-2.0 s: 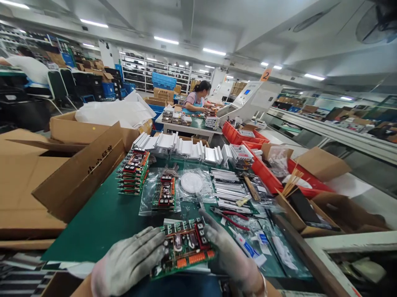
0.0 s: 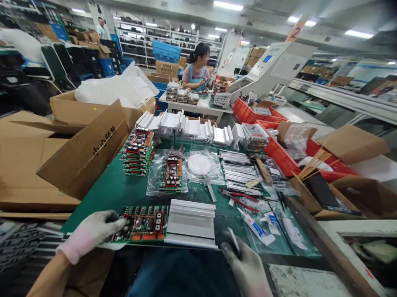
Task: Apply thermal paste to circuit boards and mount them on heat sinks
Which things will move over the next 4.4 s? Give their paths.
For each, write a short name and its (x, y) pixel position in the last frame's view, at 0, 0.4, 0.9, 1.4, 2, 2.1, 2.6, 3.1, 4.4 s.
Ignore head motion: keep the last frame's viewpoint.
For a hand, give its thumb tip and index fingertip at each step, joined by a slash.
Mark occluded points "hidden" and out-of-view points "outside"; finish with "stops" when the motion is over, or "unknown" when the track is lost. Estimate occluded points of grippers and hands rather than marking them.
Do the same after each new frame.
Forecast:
green circuit board with red parts: (141, 224) (146, 220) (171, 225) (172, 223) (173, 222) (174, 222) (173, 222) (173, 220) (189, 224)
aluminium heat sink: (191, 224) (191, 224) (196, 221) (194, 218) (193, 216) (193, 216) (192, 216) (191, 215) (183, 215)
thin silver metal strip: (234, 242) (223, 245) (215, 251) (212, 253) (211, 253) (211, 252) (212, 252) (230, 214) (230, 214)
red-handled pliers: (241, 199) (241, 199) (241, 199) (241, 199) (241, 199) (241, 199) (241, 199) (241, 199) (232, 251)
left hand: (129, 217)/(118, 229) (137, 211)/(125, 223) (155, 240)/(148, 224) (153, 235)/(148, 229) (155, 232)/(150, 222) (155, 232)/(151, 223) (157, 232)/(153, 220) (157, 231)/(156, 217) (157, 233)/(156, 225)
right hand: (224, 243)/(222, 234) (214, 242)/(209, 233) (210, 246)/(206, 236) (209, 244)/(201, 248) (210, 245)/(201, 244) (210, 245)/(202, 241) (210, 249)/(206, 235) (236, 201)/(236, 201) (221, 269)/(218, 268)

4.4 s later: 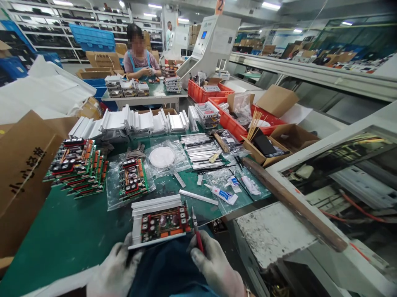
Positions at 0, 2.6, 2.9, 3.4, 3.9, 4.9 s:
red-handled pliers: (197, 233) (225, 230) (208, 238) (217, 188) (207, 163) (207, 163)
left hand: (130, 250)/(131, 241) (127, 260)/(135, 247) (128, 258)/(136, 247) (122, 262)/(133, 247) (120, 255)/(120, 239) (140, 245)/(139, 223)
right hand: (195, 252)/(193, 251) (216, 241)/(211, 237) (204, 253)/(200, 247) (217, 195)/(213, 188) (197, 195)/(196, 193) (204, 203)/(194, 200)

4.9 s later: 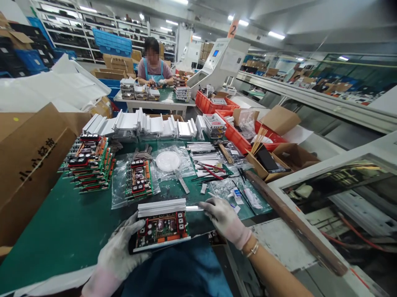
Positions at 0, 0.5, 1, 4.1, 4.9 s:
green circuit board with red parts: (161, 229) (162, 233) (162, 234) (131, 250) hidden
grey casing cover with logo: hidden hidden hidden (161, 247) (161, 236)
left hand: (141, 246)/(142, 222) (141, 245)/(143, 224) (142, 250)/(143, 225) (144, 278)/(131, 220) (152, 258)/(147, 226)
right hand: (208, 210)/(199, 206) (204, 214)/(197, 212) (211, 217)/(212, 203) unknown

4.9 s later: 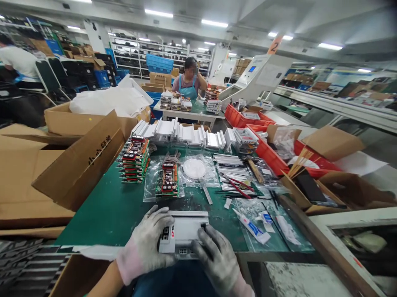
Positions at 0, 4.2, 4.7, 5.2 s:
aluminium heat sink: hidden (168, 127) (184, 229) (187, 230)
right hand: (200, 251)/(192, 244) (182, 128)/(182, 136) (201, 222)/(201, 217) (228, 189)/(229, 190)

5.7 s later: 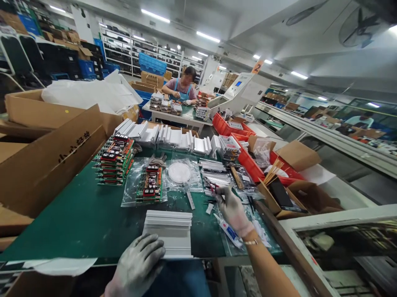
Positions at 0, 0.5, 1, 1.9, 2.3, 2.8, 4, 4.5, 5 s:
metal paste spatula: (190, 199) (190, 199) (190, 199) (190, 199) (190, 199) (185, 165) (172, 221) (191, 195) (187, 208)
thin black strip: (217, 196) (203, 252) (178, 249) hidden hidden hidden hidden hidden hidden
green circuit board with red parts: (151, 181) (151, 181) (151, 181) (151, 181) (151, 181) (150, 178) (150, 184) (154, 194) (150, 195)
left hand: (159, 254)/(165, 251) (168, 257)/(172, 252) (168, 257)/(176, 255) (159, 255)/(163, 244) (143, 200)/(152, 190) (142, 199)/(154, 189) (149, 206)/(146, 198) (147, 216)/(144, 208) (143, 217)/(141, 209)
right hand: (216, 197)/(212, 196) (222, 252)/(212, 253) (198, 251)/(185, 255) (194, 234)/(192, 233) (190, 198)/(182, 199) (184, 162)/(181, 162) (183, 222)/(177, 221) (194, 196)/(190, 194) (191, 211)/(186, 208)

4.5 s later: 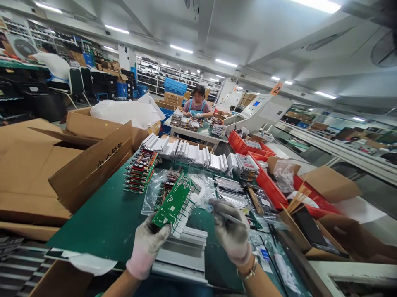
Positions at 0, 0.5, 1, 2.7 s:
metal paste spatula: (214, 210) (210, 221) (194, 261) (206, 214)
green circuit board with red parts: (177, 204) (173, 205) (172, 205) (180, 247)
left hand: (170, 224)/(166, 216) (166, 224)/(163, 217) (167, 224)/(163, 216) (143, 247)/(164, 247)
right hand: (215, 211)/(211, 209) (212, 226)/(208, 222) (199, 273)/(189, 263) (206, 241)/(197, 215)

